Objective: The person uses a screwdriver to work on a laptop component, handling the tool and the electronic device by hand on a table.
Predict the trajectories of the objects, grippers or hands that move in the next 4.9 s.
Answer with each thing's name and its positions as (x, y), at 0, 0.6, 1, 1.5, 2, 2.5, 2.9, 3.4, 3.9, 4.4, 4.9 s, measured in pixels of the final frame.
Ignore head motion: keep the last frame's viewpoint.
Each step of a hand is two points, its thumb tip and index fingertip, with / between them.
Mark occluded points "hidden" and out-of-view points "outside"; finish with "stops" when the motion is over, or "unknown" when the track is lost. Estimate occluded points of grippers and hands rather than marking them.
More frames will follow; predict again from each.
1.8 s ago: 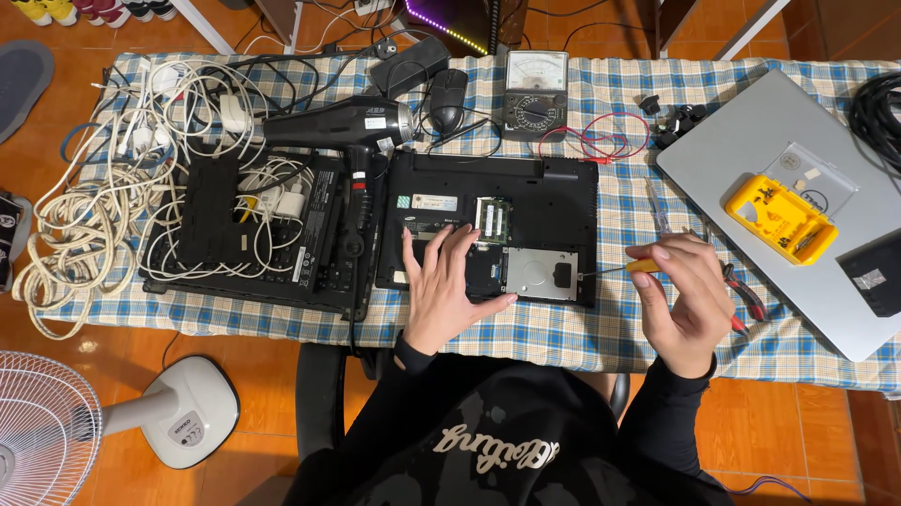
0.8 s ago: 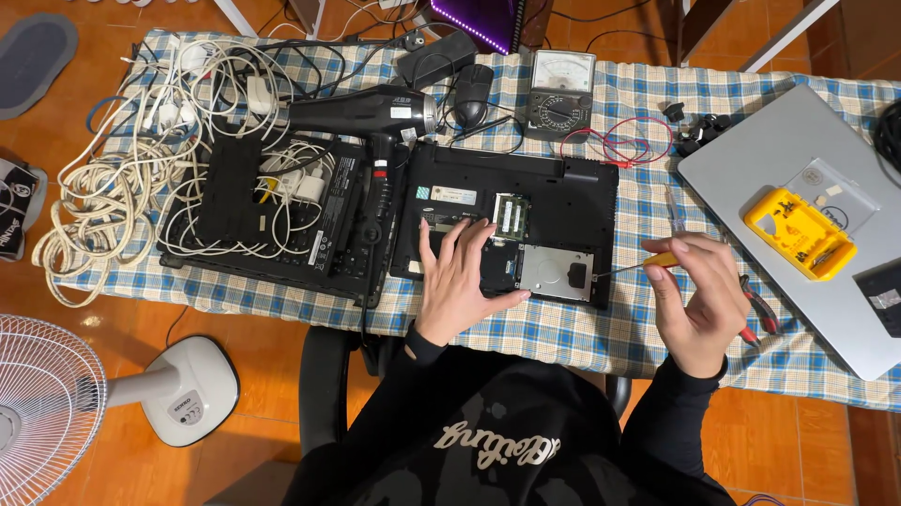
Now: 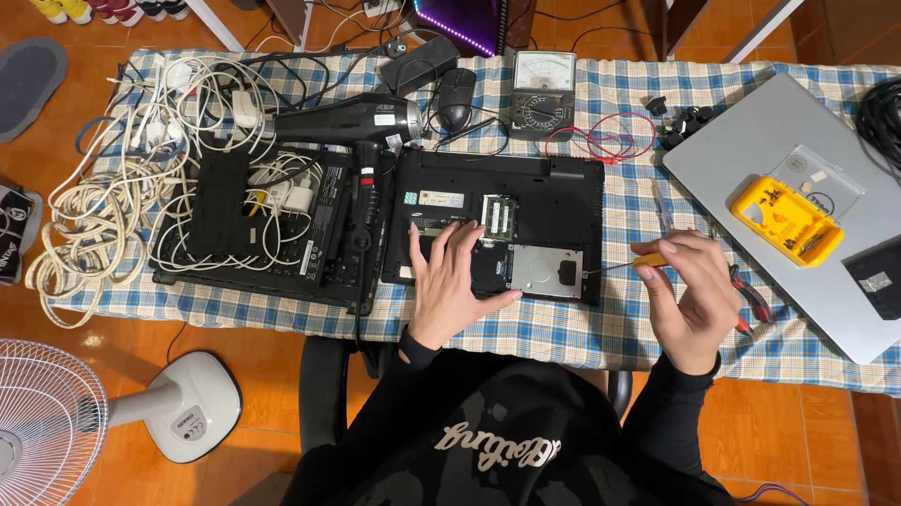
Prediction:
long screwdriver with yellow and red handle: (636, 261) (637, 259) (640, 263) (708, 274) (711, 278) (703, 275) (707, 274) (711, 275) (751, 274) (761, 284) (766, 291)
right hand: (633, 262)/(657, 238) (631, 259)/(654, 237) (640, 263)/(666, 240) (741, 280)/(787, 287) (748, 290)/(786, 294) (740, 285)/(777, 291) (744, 287)/(779, 294) (749, 287)/(784, 294) (791, 285)/(811, 279) (802, 300)/(818, 299) (809, 307)/(828, 305)

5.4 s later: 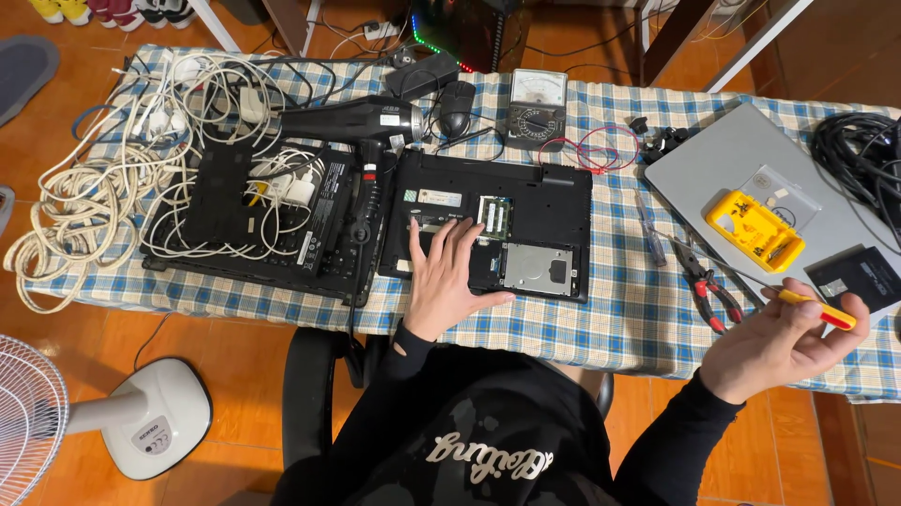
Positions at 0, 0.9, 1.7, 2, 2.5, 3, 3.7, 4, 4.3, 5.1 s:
long screwdriver with yellow and red handle: (773, 290) (789, 290) (795, 295) (802, 298) (770, 285) stops
left hand: (514, 299)/(474, 226) (441, 252)/(396, 224) (455, 264)/(400, 227) (515, 289)/(472, 229) stops
right hand: (810, 307)/(841, 300) (829, 310)/(846, 297) (836, 320)/(859, 310) (837, 324)/(844, 317) (808, 305)/(801, 297) (813, 315)/(808, 307) (812, 312)/(802, 305) stops

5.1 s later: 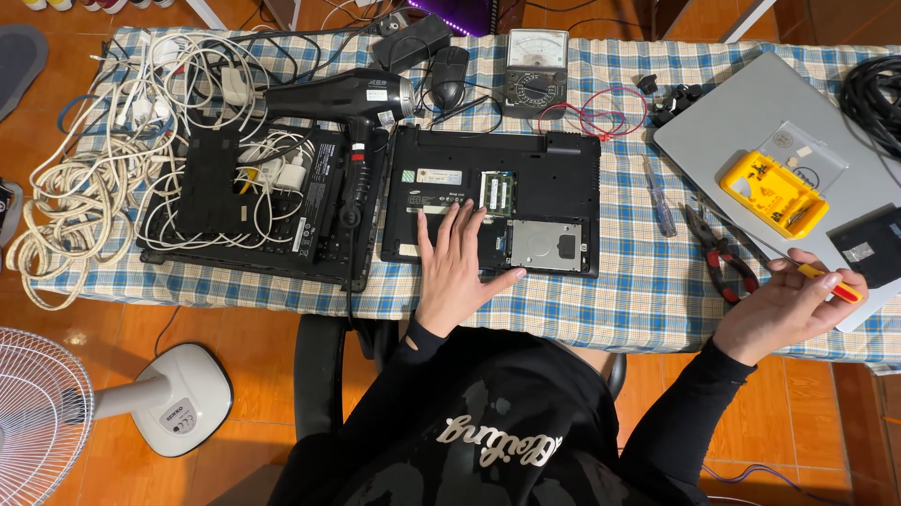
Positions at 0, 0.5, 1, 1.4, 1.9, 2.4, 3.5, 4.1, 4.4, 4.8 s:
long screwdriver with yellow and red handle: (790, 261) (791, 263) (790, 263) (789, 262) (789, 264) (785, 260) (797, 267) (815, 267) stops
left hand: (523, 274)/(477, 212) (522, 274)/(477, 212) (522, 274)/(477, 212) (522, 274)/(476, 212) (522, 274)/(476, 212) (519, 273)/(473, 211) (520, 282)/(477, 217) (534, 296)/(496, 231) (532, 296)/(499, 233) (545, 348)/(539, 274)
right hand: (834, 284)/(821, 277) (835, 284)/(822, 277) (835, 284)/(822, 277) (835, 283)/(821, 276) (833, 284)/(820, 275) (825, 279)/(818, 268) (845, 286)/(839, 278) (852, 298)/(861, 288) (844, 296)/(856, 286) (822, 294)/(854, 292)

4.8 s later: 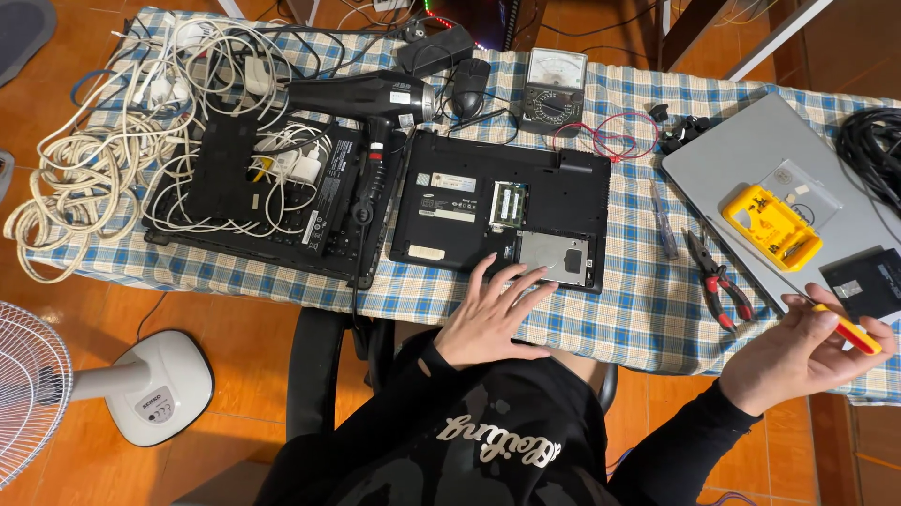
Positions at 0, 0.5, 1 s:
long screwdriver with yellow and red handle: (808, 298) (822, 308) (828, 306)
right hand: (819, 323)/(849, 324) (846, 334)/(873, 328) (849, 334)/(878, 325)

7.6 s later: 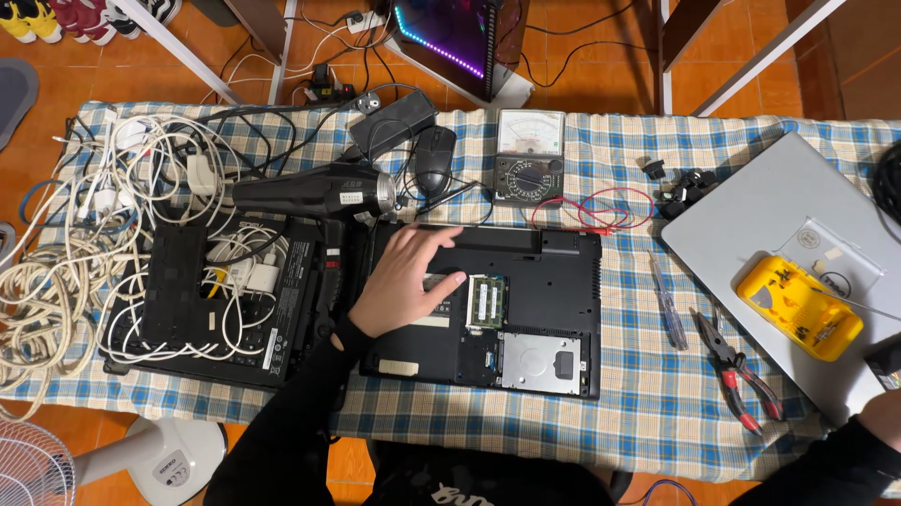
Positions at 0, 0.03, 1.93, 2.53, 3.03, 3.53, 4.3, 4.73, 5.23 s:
long screwdriver with yellow and red handle: (886, 311) (886, 311) outside outside outside outside outside outside outside
left hand: (463, 278)/(457, 229) (462, 277)/(455, 227) (430, 300)/(402, 259) (424, 300)/(384, 268) (423, 296)/(385, 264) (422, 294)/(383, 261) (440, 285)/(409, 247) (450, 291)/(426, 251) (420, 285)/(399, 247)

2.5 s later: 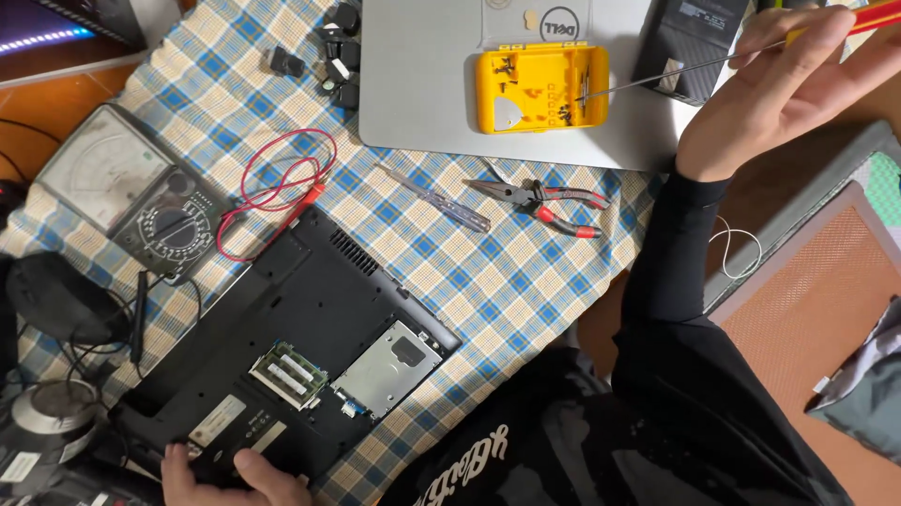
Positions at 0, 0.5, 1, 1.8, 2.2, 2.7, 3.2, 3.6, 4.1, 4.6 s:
long screwdriver with yellow and red handle: (753, 52) (733, 66) (736, 64) (722, 59) (682, 32) (648, 10) (657, 11) (651, 10) (643, 10) hidden
left hand: (240, 448)/(176, 455) (240, 438)/(175, 447) (238, 435)/(167, 450) (234, 428)/(161, 435) (244, 431)/(174, 429) (203, 474)/(143, 459) (201, 472)/(145, 454) (203, 465)/(145, 450) (203, 463)/(145, 450) (195, 464)/(139, 449)
right hand: (828, 38)/outside (808, 55)/(899, 19) (804, 54)/(895, 22) (798, 51)/(791, 35) unknown

